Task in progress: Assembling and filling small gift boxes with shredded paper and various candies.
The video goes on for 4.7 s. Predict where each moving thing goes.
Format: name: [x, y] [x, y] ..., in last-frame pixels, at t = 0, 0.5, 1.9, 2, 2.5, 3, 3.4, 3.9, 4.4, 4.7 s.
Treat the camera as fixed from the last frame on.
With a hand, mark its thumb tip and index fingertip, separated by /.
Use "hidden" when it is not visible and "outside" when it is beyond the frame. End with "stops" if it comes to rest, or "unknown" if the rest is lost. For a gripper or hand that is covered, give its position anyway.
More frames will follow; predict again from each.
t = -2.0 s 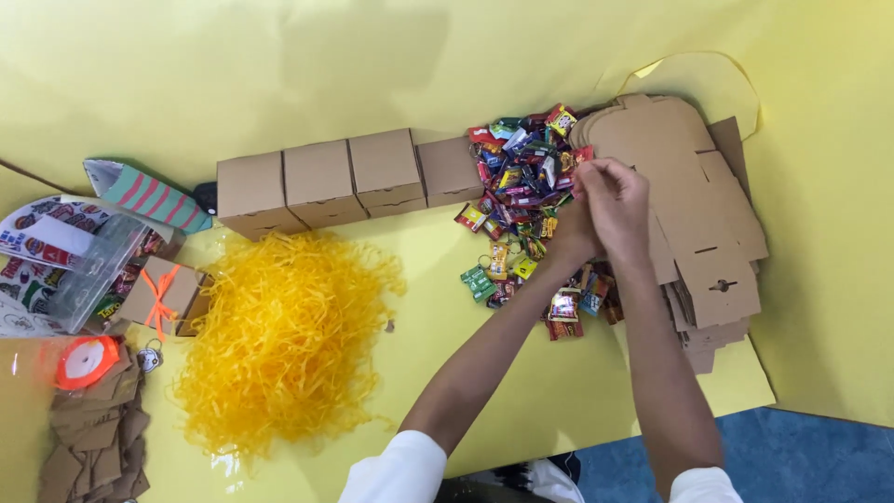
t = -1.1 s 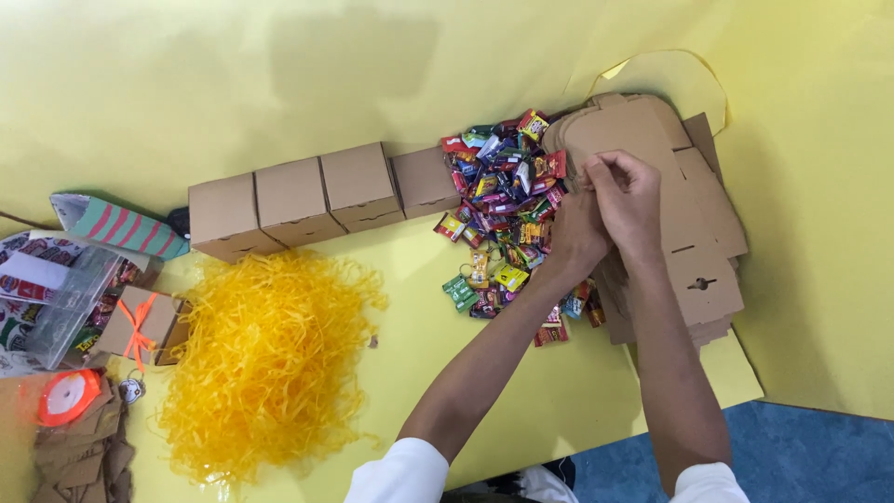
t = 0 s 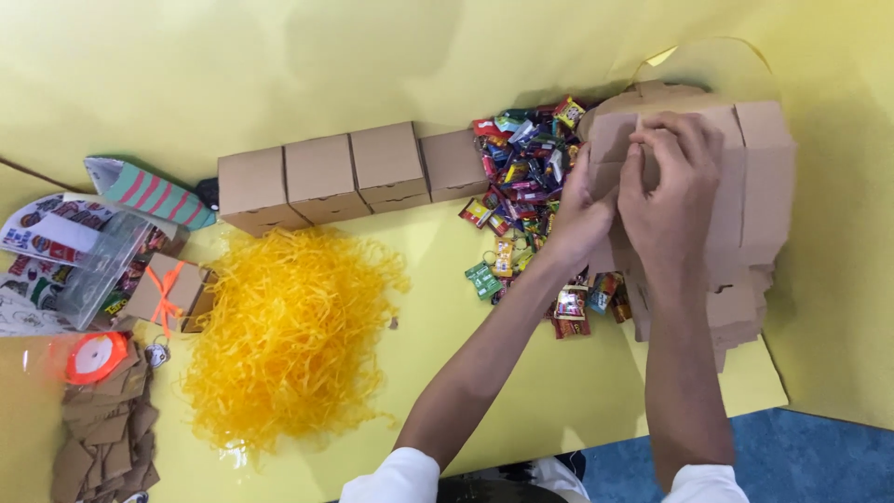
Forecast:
brown cardboard folding gift box: [691, 189] [470, 186] [409, 238] [409, 242] [404, 238] [403, 233] [399, 225] [405, 219] [402, 219] [396, 215]
left hand: [635, 196]/[619, 133] [428, 211]/[397, 164] [381, 242]/[375, 231] [384, 239]/[379, 236] [377, 227]/[375, 231] [361, 232]/[356, 211] [338, 249]/[354, 226] [376, 253]/[366, 218] [388, 248]/[367, 217] [388, 249]/[365, 221]
right hand: [638, 145]/[631, 141] [500, 174]/[538, 125] [418, 226]/[448, 209] [417, 224]/[446, 207] [422, 229]/[425, 203] [434, 253]/[435, 237] [419, 251]/[432, 209] [420, 254]/[442, 209] [427, 242]/[436, 204] [440, 240]/[437, 201]

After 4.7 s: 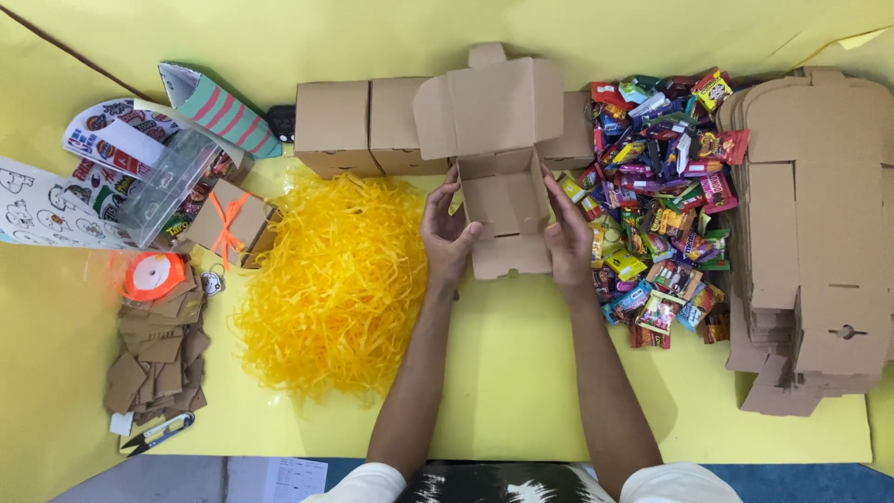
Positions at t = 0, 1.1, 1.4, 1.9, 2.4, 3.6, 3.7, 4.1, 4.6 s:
brown cardboard folding gift box: [500, 189] [498, 192] [504, 193] [503, 192] [504, 195] [511, 187] [510, 188] [485, 183] [473, 173]
left hand: [484, 225]/[460, 188] [480, 231]/[454, 195] [486, 234]/[459, 199] [475, 244]/[458, 202] [459, 250]/[448, 210] [503, 235]/[482, 201] [506, 237]/[481, 200] [490, 224]/[443, 204] [494, 244]/[450, 203]
right hand: [550, 228]/[548, 179] [514, 269]/[529, 233] [522, 258]/[537, 240] [518, 270]/[516, 250] [510, 240]/[550, 198] [533, 234]/[539, 203] [535, 234]/[539, 204] [516, 249]/[552, 202] [535, 239]/[557, 194]

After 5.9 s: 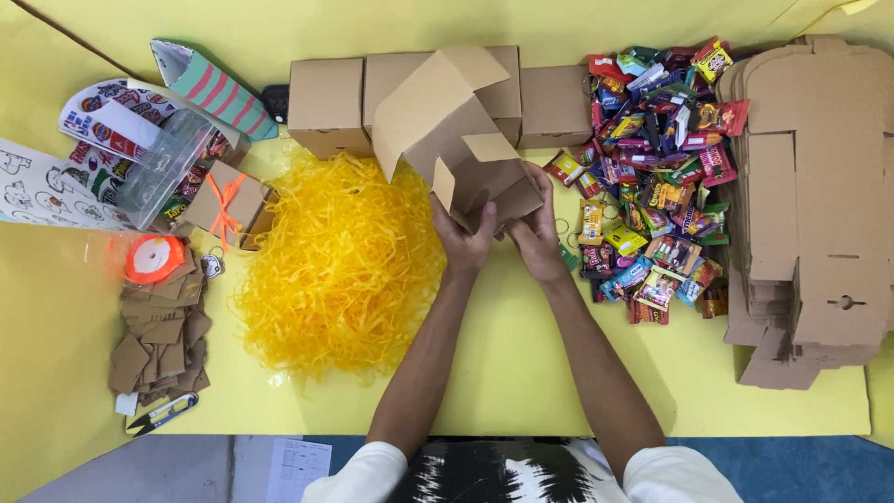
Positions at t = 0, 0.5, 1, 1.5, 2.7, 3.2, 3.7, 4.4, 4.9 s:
brown cardboard folding gift box: [468, 156] [464, 157] [470, 156] [503, 166] [505, 168] [510, 166] [510, 158] stops
left hand: [493, 204]/[451, 174] [486, 202]/[449, 172] [490, 211]/[450, 178] [479, 217]/[467, 176] [468, 188]/[455, 158] [482, 179]/[473, 157] [474, 173]/[473, 163] [483, 178]/[449, 148] [464, 176]/[422, 136]
right hand: [506, 219]/[527, 164] [502, 221]/[522, 162] [510, 236]/[533, 175] [569, 207]/[560, 154] [546, 187]/[545, 167] [546, 185]/[553, 160] [531, 195]/[550, 160] [529, 183]/[544, 155] [519, 193]/[528, 167]

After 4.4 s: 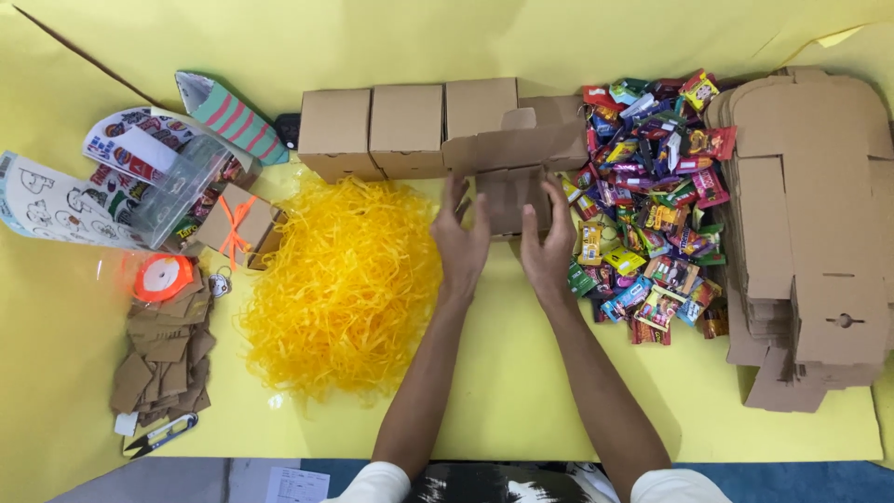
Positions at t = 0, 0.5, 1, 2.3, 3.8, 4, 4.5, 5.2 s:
brown cardboard folding gift box: [511, 182] [507, 182] [500, 198] [502, 200] [485, 188] stops
left hand: [485, 200]/[452, 172] [467, 198]/[427, 161] [467, 208]/[435, 169] [464, 188]/[462, 177] [459, 201]/[456, 186] [465, 196]/[455, 182] [457, 204]/[433, 178] [365, 203]/[364, 196]
right hand: [530, 204]/[543, 178] [520, 214]/[528, 190] [532, 219]/[540, 195] [518, 222]/[528, 202] [510, 207]/[520, 181] [514, 206]/[527, 181] [539, 204]/[534, 187] [420, 249]/[409, 239]

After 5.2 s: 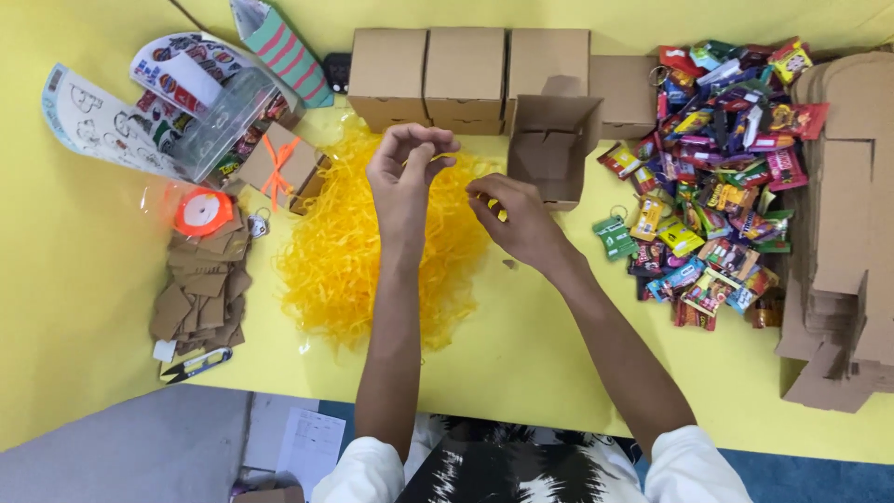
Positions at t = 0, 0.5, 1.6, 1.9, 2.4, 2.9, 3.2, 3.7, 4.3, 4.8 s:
single yellow paper strand: [468, 189] [455, 180] [545, 167] [538, 150] [544, 150] [545, 162] [556, 146] [538, 171] [529, 173] [540, 163]
left hand: [430, 146]/[431, 138] [422, 158]/[425, 148] [545, 148]/[551, 157] [515, 145]/[518, 153] [480, 125]/[484, 140] [540, 154]/[543, 162] [511, 163]/[508, 174] [530, 166]/[534, 179] [521, 176]/[521, 188] [515, 172]/[518, 188]
right hand: [476, 203]/[465, 192] [463, 196]/[457, 181] [538, 165]/[533, 152] [557, 152]/[547, 149] [566, 157]/[555, 150] [542, 161]/[537, 151] [581, 139]/[569, 142] [538, 167]/[528, 158] [547, 166]/[527, 152] [556, 158]/[544, 158]

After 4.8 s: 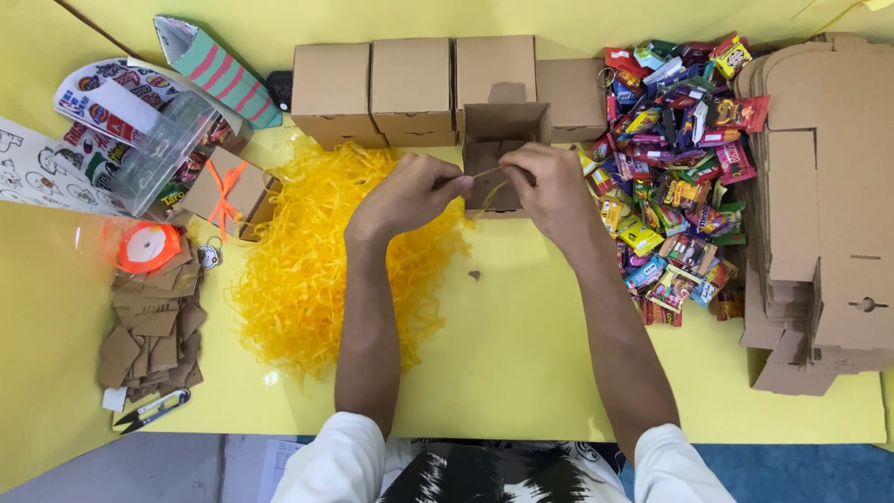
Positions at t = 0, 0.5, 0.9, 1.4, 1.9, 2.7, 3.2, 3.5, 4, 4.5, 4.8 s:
single yellow paper strand: [490, 173] [478, 185] [482, 169] [506, 154] [477, 180] [494, 166] [497, 189] [501, 181] [497, 180] [489, 182] [478, 187]
left hand: [465, 184]/[471, 201] [470, 192]/[476, 199] [440, 178]/[446, 191] [435, 185]/[441, 199] [470, 183]/[474, 197] [476, 153]/[483, 183] [498, 178]/[497, 198] [496, 185]/[495, 204] [490, 185]/[504, 194] [471, 200]/[472, 182] [473, 194]/[473, 177]
right hand: [507, 167]/[494, 168] [486, 185]/[469, 176] [510, 169]/[496, 169] [546, 157]/[517, 138] [483, 184]/[466, 178] [502, 167]/[492, 163] [508, 166]/[491, 148] [499, 178]/[490, 165] [498, 167]/[499, 174] [516, 153]/[513, 163] [486, 196]/[470, 184]

